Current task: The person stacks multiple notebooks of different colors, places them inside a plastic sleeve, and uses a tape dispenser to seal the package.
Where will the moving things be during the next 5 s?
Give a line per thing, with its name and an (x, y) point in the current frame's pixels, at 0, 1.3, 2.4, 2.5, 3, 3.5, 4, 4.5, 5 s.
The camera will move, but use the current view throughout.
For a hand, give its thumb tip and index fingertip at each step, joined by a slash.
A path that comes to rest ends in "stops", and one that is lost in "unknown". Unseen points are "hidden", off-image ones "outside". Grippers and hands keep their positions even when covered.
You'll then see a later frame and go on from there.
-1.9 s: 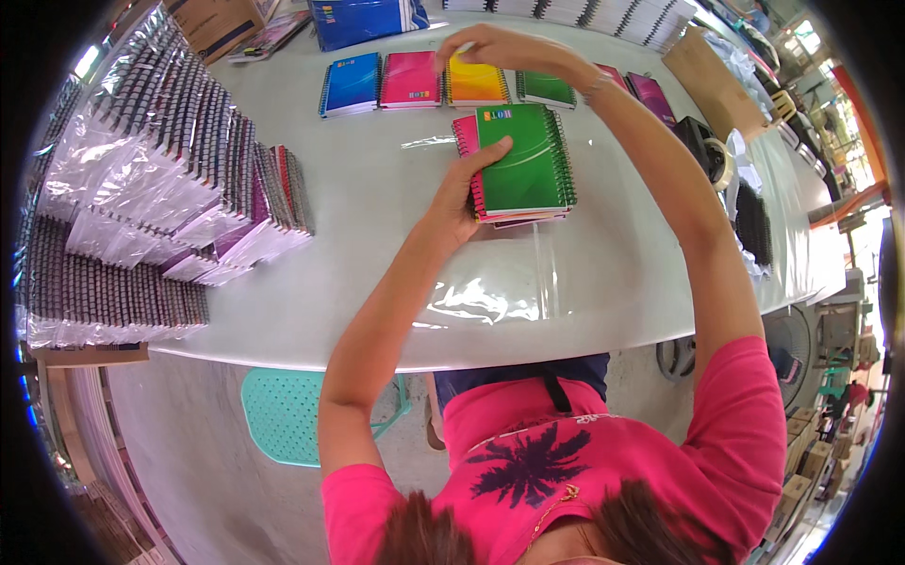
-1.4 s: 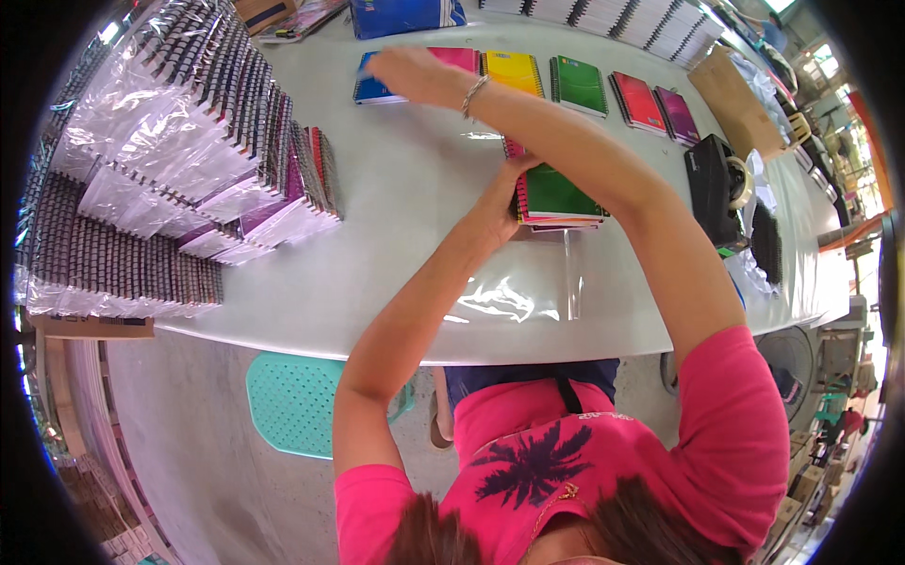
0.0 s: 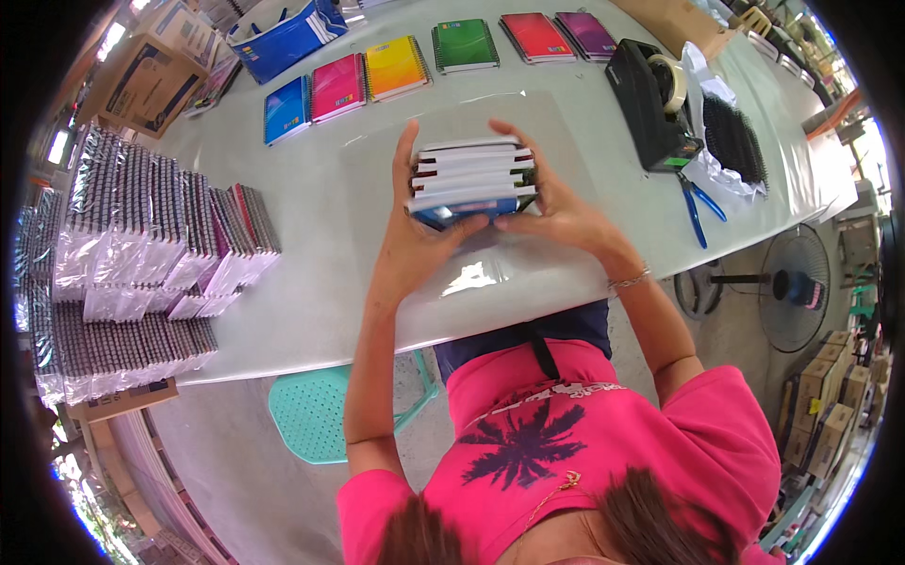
stack of coloured spiral notebooks: (471, 181) (462, 208) (482, 221) (476, 231) (475, 288) (474, 297) (478, 302) (468, 286) (392, 222)
blue-handled cutting pliers: (697, 205) (697, 205) (690, 200) (689, 203) (588, 247) (572, 258) (581, 256) (603, 195) (661, 203)
left hand: (491, 219)/(420, 127) (457, 255)/(402, 202) (451, 243)/(472, 184) (441, 249)/(470, 193) (441, 292)/(485, 246) (440, 300)/(484, 255) (444, 308)/(486, 258) (434, 295)/(468, 242) (362, 257)/(379, 214)
right hand: (502, 223)/(498, 124) (497, 250)/(486, 169) (683, 206)/(697, 185) (683, 209)/(691, 188) (610, 276)/(570, 221) (600, 283)/(556, 244) (597, 279)/(574, 248) (609, 214)/(620, 198) (648, 208)/(646, 182)

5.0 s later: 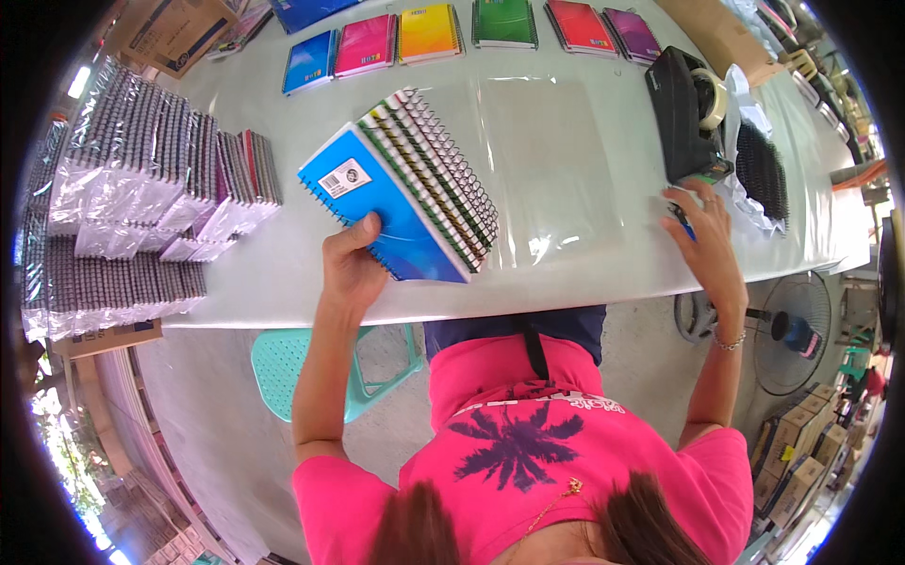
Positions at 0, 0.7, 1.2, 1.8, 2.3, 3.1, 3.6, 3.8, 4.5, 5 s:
stack of coloured spiral notebooks: (400, 188) (423, 240) (441, 237) (463, 203) (477, 160) stops
blue-handled cutting pliers: (682, 219) (699, 238) stops
left hand: (363, 219)/(388, 177) (384, 218)/(428, 179) (402, 202)/(440, 179) (432, 185)/(442, 165) (476, 132)/(456, 135) (462, 142)/(440, 143) (381, 187)/(341, 169) (372, 195)/(340, 189) (366, 184)/(361, 171) (385, 165)/(382, 168)
right hand: (668, 222)/(670, 194) (507, 163)/(454, 182) (513, 166)/(463, 181) (501, 190)/(491, 164) (479, 149)/(484, 154) (485, 146)/(492, 149) (568, 144)/(589, 123) (580, 141)/(594, 119) (583, 134)/(594, 138) (570, 137)/(585, 133)

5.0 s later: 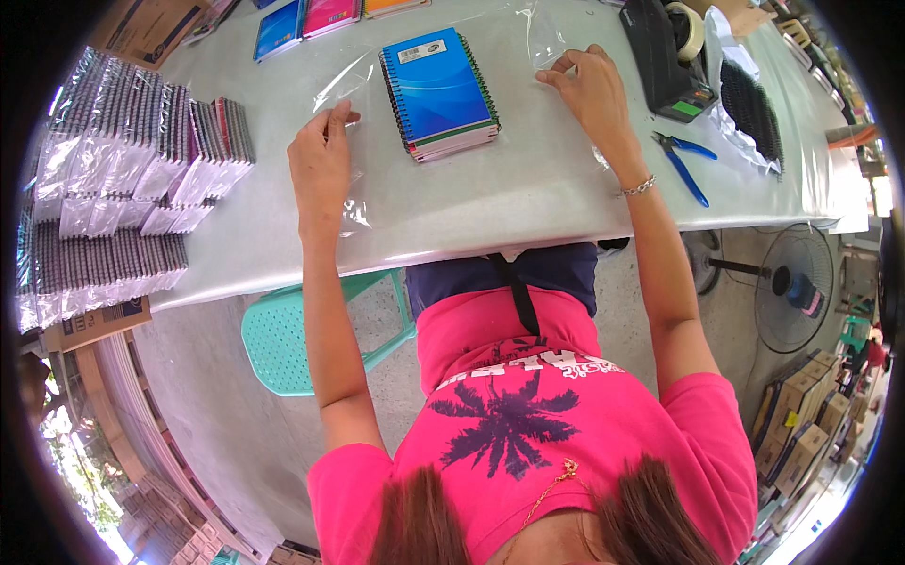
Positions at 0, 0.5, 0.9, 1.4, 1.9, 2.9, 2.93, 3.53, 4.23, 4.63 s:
left hand: (351, 108)/(350, 115) (363, 73)/(367, 97) (375, 66)/(367, 92) (379, 69)/(373, 90) (368, 57)/(371, 83) (413, 52)/(406, 68) (413, 54)/(405, 69) (419, 123)/(414, 71) (456, 135)/(431, 54) (455, 128)/(426, 54)
right hand: (543, 71)/(559, 68) (524, 40)/(536, 57) (528, 37)/(544, 46) (545, 37)/(552, 25) (525, 38)/(544, 34) (442, 56)/(452, 65) (442, 57)/(451, 65) (446, 59)/(455, 66) (451, 61)/(452, 71) (458, 93)/(439, 64)

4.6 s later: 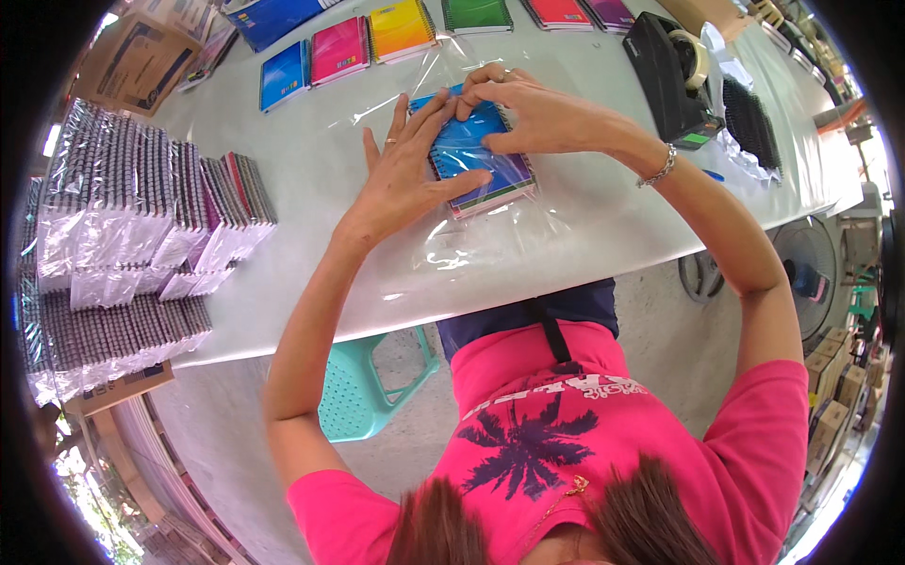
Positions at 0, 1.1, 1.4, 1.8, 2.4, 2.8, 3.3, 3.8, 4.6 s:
stack of coloured spiral notebooks: (471, 150) (471, 150) (471, 150) (471, 150) (471, 150) (466, 148) (490, 153) stops
left hand: (489, 183)/(449, 104) (449, 161)/(429, 121) (444, 158)/(427, 121) (453, 162)/(430, 123) (460, 159)/(425, 120) (448, 166)/(415, 125) (466, 147)/(390, 97) (513, 189)/(412, 117) (506, 198)/(383, 131)
right hand: (488, 145)/(464, 115) (709, 102)/(702, 109) (720, 110)/(713, 118) (718, 151)/(718, 163) (442, 142)/(467, 131) (466, 121)/(511, 102) (522, 146)/(527, 74) (512, 188)/(513, 98) (528, 184)/(561, 74)

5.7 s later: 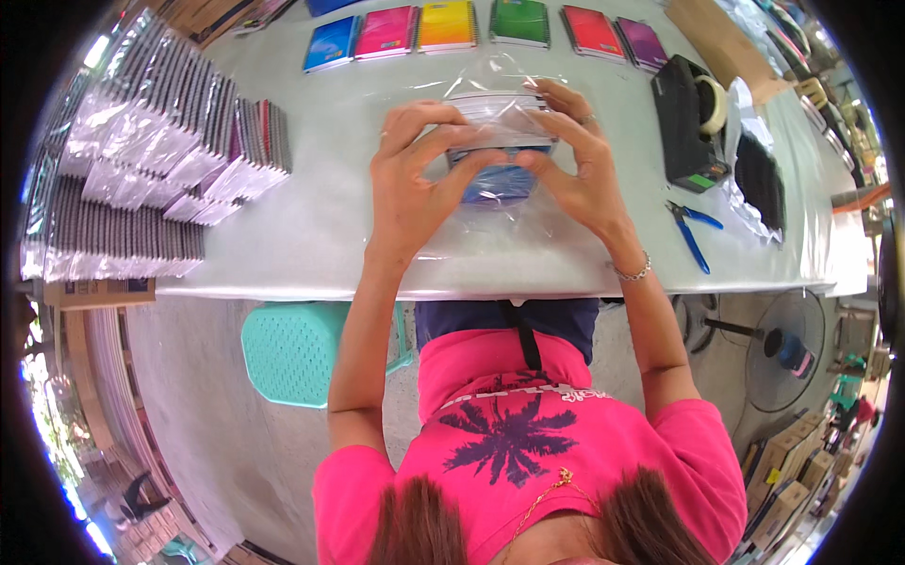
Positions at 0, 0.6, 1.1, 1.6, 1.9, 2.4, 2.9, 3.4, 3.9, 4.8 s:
stack of coloured spiral notebooks: (495, 147) (495, 148) (499, 150) (497, 144) (502, 143) (502, 143) (505, 139) (500, 133) (497, 136) (510, 118)
clear plastic wrapping sheet: (495, 141) (495, 138) (499, 146) (499, 145) (503, 143) (503, 143) (508, 140) (502, 131) (499, 134) (511, 118)
left hand: (485, 154)/(480, 133) (486, 104)/(474, 57) (477, 111)/(496, 98) (484, 158)/(500, 132) (482, 153)/(498, 142) (480, 151)/(493, 143) (479, 157)/(501, 153) (482, 155)/(494, 158) (482, 171)/(513, 118) (486, 185)/(456, 103)
right hand: (515, 157)/(514, 118) (533, 118)/(523, 98) (529, 128)/(515, 109) (611, 122)/(615, 99) (727, 151)/(715, 155) (741, 165)/(730, 172) (691, 179)/(684, 191) (517, 146)/(523, 165) (512, 152)/(522, 175) (535, 159)/(576, 77)

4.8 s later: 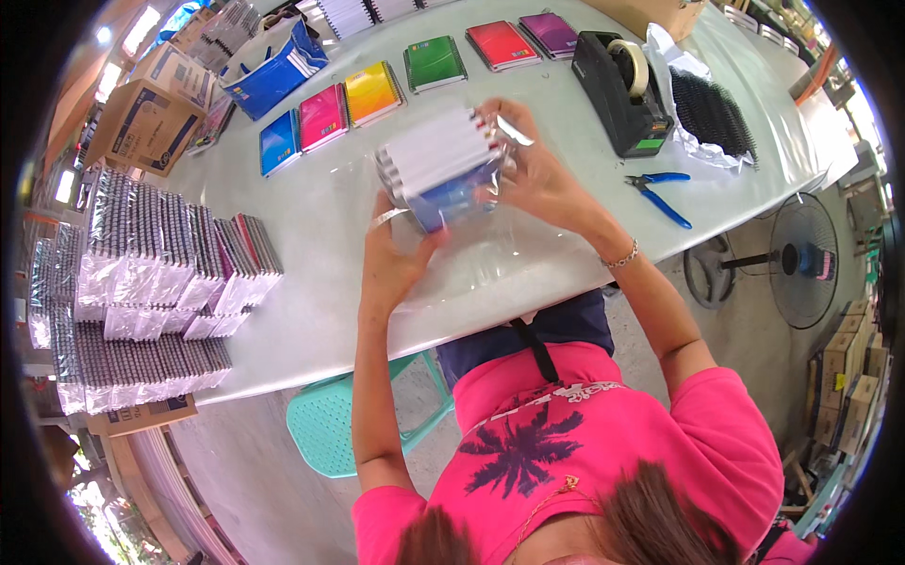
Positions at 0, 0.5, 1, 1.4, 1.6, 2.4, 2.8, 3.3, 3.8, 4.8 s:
stack of coloured spiral notebooks: (441, 168) (447, 188) (447, 188) (447, 188) (453, 184) (451, 190) (449, 191) (447, 184) (447, 190) (454, 177)
clear plastic wrapping sheet: (441, 168) (447, 186) (447, 186) (447, 186) (452, 182) (450, 185) (447, 185) (445, 179) (446, 185) (454, 174)
left hand: (446, 233)/(394, 170) (409, 203)/(412, 167) (398, 171)/(390, 144) (456, 224)/(386, 192) (451, 216)/(404, 184) (434, 199)/(427, 185) (429, 172)/(420, 163) (428, 152)/(417, 136) (427, 160)/(426, 149) (444, 192)/(448, 180)
right hand: (474, 196)/(484, 105) (505, 160)/(491, 130) (486, 129)/(475, 100) (508, 226)/(502, 143) (495, 225)/(480, 146) (466, 188)/(458, 169) (457, 170)/(456, 154) (449, 153)/(433, 135) (462, 179)/(440, 147) (661, 102)/(656, 122)

